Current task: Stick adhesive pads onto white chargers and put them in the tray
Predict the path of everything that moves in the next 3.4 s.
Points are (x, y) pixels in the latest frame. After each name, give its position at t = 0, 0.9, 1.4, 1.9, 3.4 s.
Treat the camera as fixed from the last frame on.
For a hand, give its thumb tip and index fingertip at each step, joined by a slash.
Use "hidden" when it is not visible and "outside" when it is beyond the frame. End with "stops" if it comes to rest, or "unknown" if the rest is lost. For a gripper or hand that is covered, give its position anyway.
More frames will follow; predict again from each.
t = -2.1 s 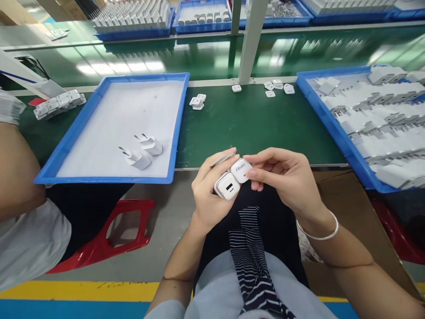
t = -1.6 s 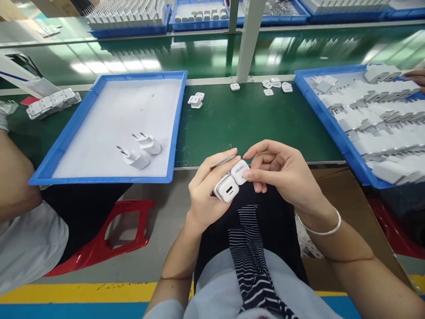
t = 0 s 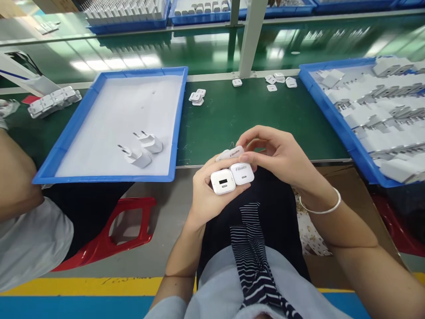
pair of white chargers: (232, 178) (230, 164) (229, 172) stops
bunch of white adhesive pads: (229, 153) (226, 145) (224, 150) (224, 151) (220, 153)
white square adhesive pad: (242, 173) (238, 158) hidden hidden (235, 165)
white square adhesive pad: hidden (247, 140) (239, 173) (230, 178) (222, 176)
left hand: (253, 186)/(246, 162) (249, 168)/(238, 148) (245, 169)/(241, 152) (244, 169)/(241, 154) (243, 172)/(237, 154)
right hand: (236, 157)/(241, 154) (248, 142)/(253, 141) (241, 173)/(238, 164) (232, 180)/(232, 170) (225, 175)/(239, 162)

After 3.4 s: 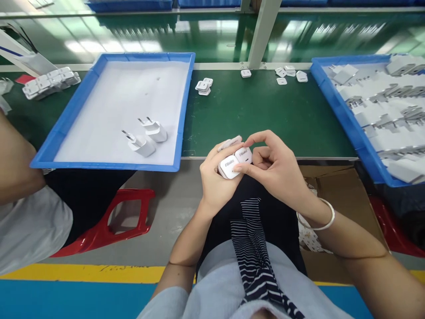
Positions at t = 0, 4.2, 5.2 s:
pair of white chargers: (235, 163) (156, 108) (156, 108)
bunch of white adhesive pads: (229, 143) hidden (261, 122)

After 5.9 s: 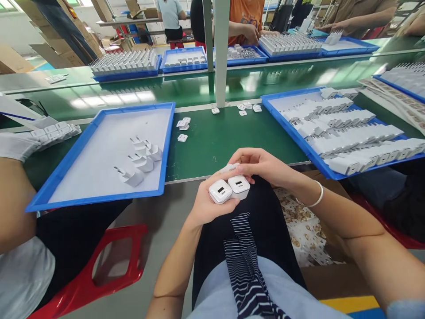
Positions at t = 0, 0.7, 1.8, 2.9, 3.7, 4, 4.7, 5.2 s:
white square adhesive pad: hidden hidden hidden hidden hidden (230, 169) (229, 185) (223, 191)
left hand: (243, 202)/(243, 172) (238, 198)/(237, 174) (233, 197)/(236, 173) (233, 199)/(237, 177) (235, 201)/(239, 181) (235, 198)/(234, 177) (235, 195)/(236, 174) (238, 195)/(238, 177)
right hand: (233, 170)/(232, 170) (235, 169)/(237, 160) (237, 188)/(238, 179) (232, 192)/(238, 180) (226, 172)/(236, 175) (229, 172)/(230, 167) (231, 186)/(227, 178) (224, 193)/(221, 187)

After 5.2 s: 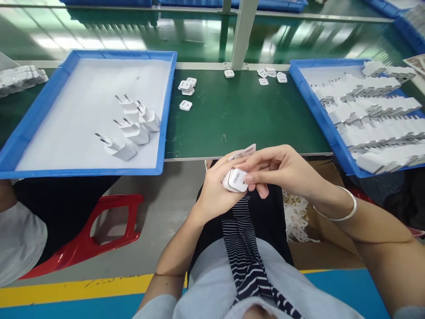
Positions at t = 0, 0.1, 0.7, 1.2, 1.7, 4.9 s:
pair of white chargers: (234, 179) (235, 179) (236, 180) (238, 179) (239, 173) (140, 97)
bunch of white adhesive pads: (242, 152) (242, 153) (239, 157) (238, 158) (235, 154) (219, 148)
left hand: (251, 183)/(256, 163) (252, 184)/(255, 163) (250, 183)/(256, 164) (249, 181)/(257, 168) (247, 179)/(255, 158) (222, 179)/(232, 150)
right hand: (240, 182)/(236, 174) (240, 182)/(236, 171) (240, 182)/(249, 178) (239, 183)/(248, 175) (241, 173)/(243, 163) unknown

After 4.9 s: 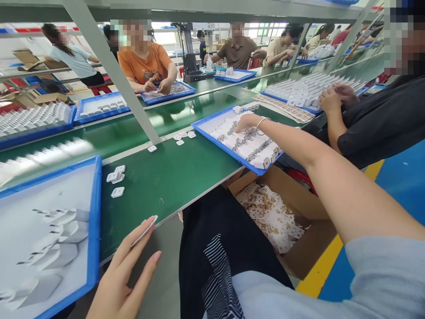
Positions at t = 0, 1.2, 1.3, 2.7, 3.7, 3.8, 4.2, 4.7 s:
pair of white chargers: hidden (161, 205) (161, 211) (170, 236) (171, 238) (172, 239) (173, 239) (169, 238)
bunch of white adhesive pads: (144, 231) (149, 194) (149, 199) (153, 225) (155, 226) (155, 227) (156, 228) (153, 225)
left hand: (158, 256)/(157, 224) (177, 206)/(162, 191) (178, 211)/(162, 195) (188, 236)/(169, 223) (190, 237)/(170, 224) (190, 237)/(171, 225) stops

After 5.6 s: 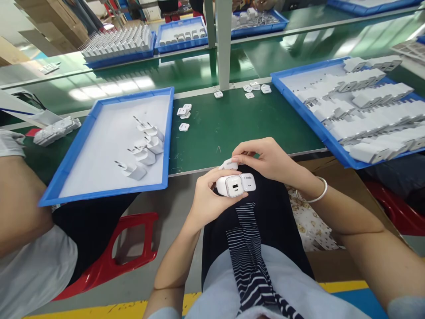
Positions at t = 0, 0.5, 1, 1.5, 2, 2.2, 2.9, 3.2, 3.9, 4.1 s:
pair of white chargers: (236, 184) (234, 182) (237, 183) (235, 179) (230, 174) stops
bunch of white adhesive pads: (229, 165) (226, 161) (230, 163) (227, 159) (222, 154) stops
white square adhesive pad: hidden hidden hidden (234, 158) (238, 174) (237, 176) (234, 176) (235, 177) (231, 177) (231, 177)
left hand: (249, 195)/(242, 176) (248, 193)/(240, 173) (247, 192)/(243, 175) (246, 188)/(240, 171) (241, 178)/(235, 161) stops
right hand: (233, 159)/(235, 166) (230, 165)/(233, 164) (235, 167)/(238, 166) (237, 159)/(232, 159) (241, 178)/(239, 164) (240, 178)/(239, 165) (237, 180)/(237, 166) (236, 181)/(238, 167) (232, 183)/(238, 169) (228, 182)/(236, 169)

